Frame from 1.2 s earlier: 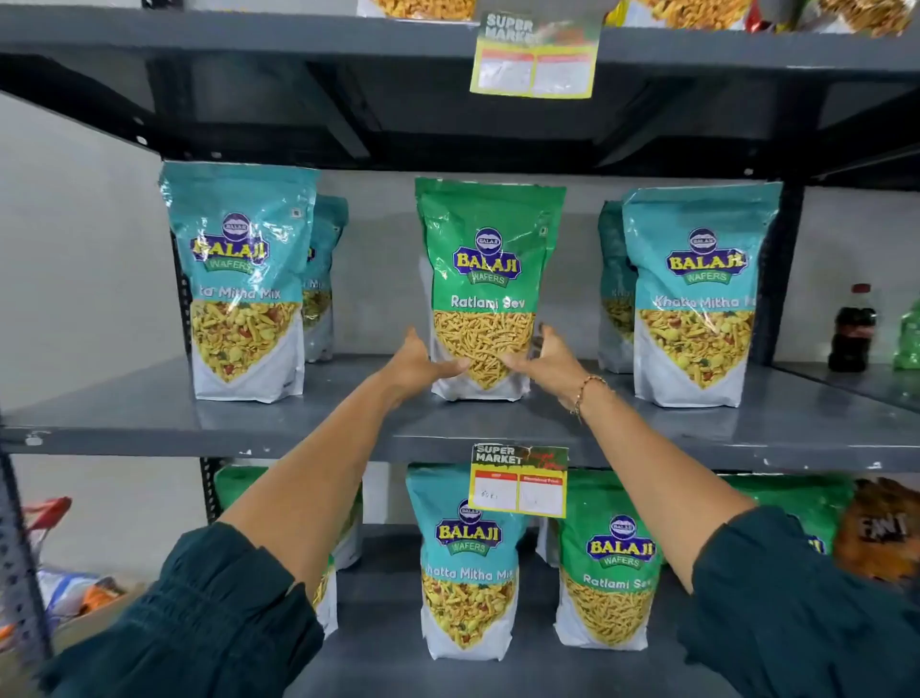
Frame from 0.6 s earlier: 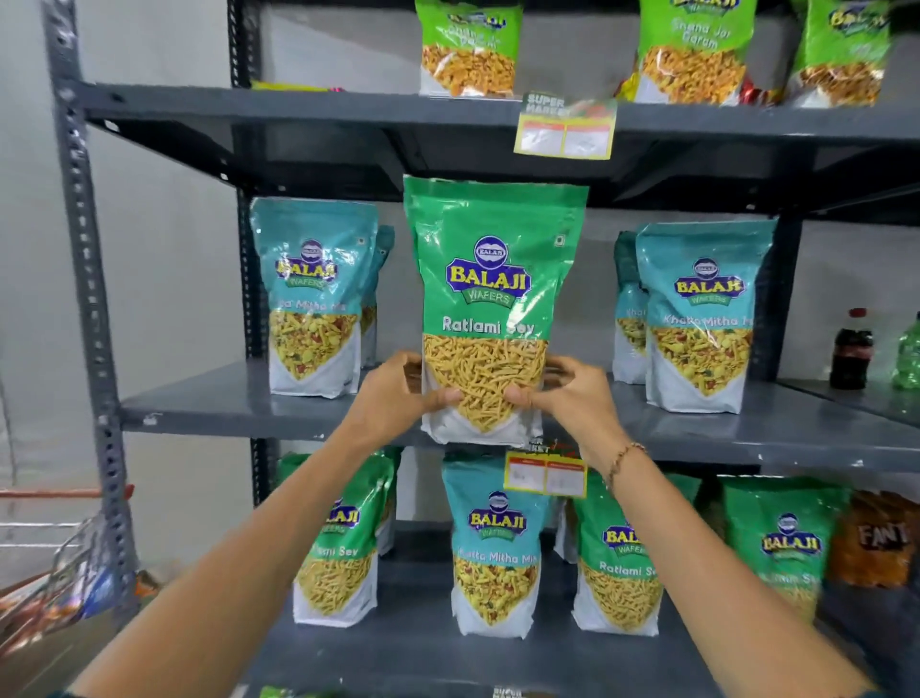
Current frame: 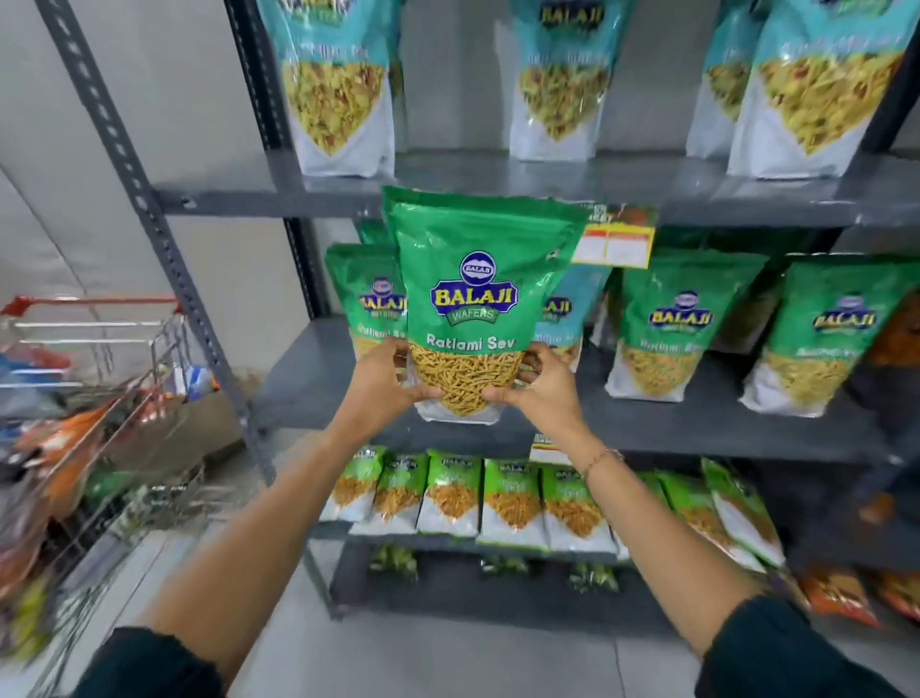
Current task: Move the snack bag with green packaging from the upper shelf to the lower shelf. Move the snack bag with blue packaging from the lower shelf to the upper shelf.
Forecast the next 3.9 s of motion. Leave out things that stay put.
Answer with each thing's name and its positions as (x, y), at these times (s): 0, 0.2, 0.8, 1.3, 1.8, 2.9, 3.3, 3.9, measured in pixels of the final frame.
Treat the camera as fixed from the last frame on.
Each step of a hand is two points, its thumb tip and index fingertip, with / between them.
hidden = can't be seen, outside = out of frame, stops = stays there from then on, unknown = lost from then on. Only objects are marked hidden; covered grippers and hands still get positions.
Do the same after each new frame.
green Ratlami Sev snack bag: (470, 311) (461, 342) (447, 337) stops
blue Khatta Mitha Mix snack bag: (566, 319) (566, 319) (566, 319) (566, 319) (547, 315) (630, 291) (648, 30) (584, 25)
left hand: (446, 394)/(408, 353) (445, 409)/(411, 373) (437, 395)/(407, 375) (522, 400)/(510, 386) (515, 376)/(506, 368) (561, 374)/(550, 332) (562, 174)/(542, 147) (542, 123)/(532, 112)
right hand: (482, 395)/(512, 352) (473, 408)/(496, 372) (467, 386)/(482, 362) (565, 368)/(585, 364) (543, 380)/(564, 361) (610, 393)/(645, 365) (633, 185)/(651, 156) (585, 132)/(599, 103)

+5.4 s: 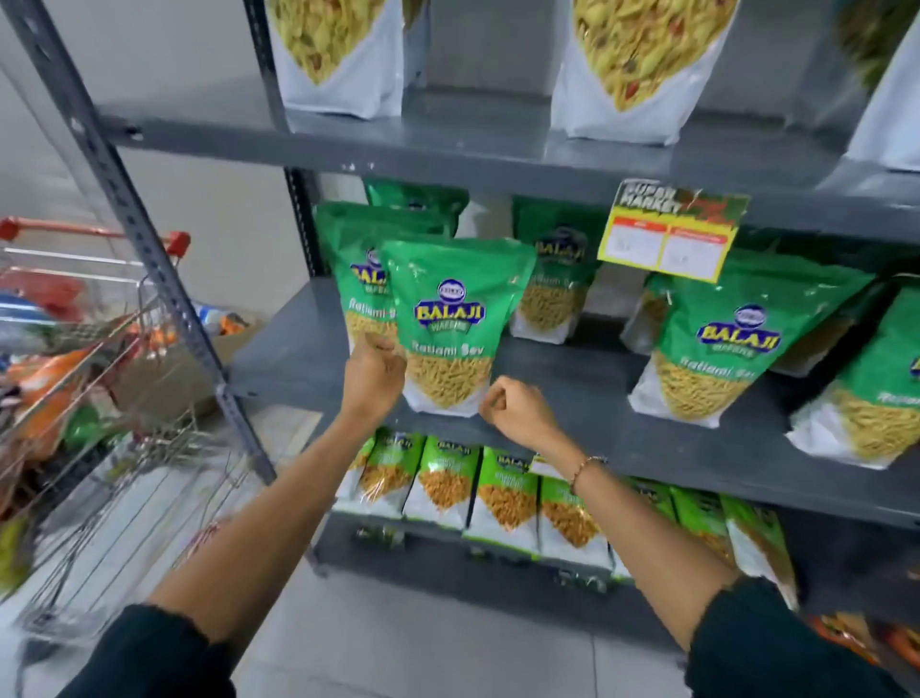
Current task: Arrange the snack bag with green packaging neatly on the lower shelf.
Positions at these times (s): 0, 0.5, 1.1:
green Ratlami Sev snack bag: (450, 328) (451, 327) (557, 321)
left hand: (401, 353)/(391, 356) (430, 393)/(398, 357) (527, 378)/(504, 351)
right hand: (481, 406)/(483, 407) (460, 398)/(481, 371) (559, 390)/(574, 368)

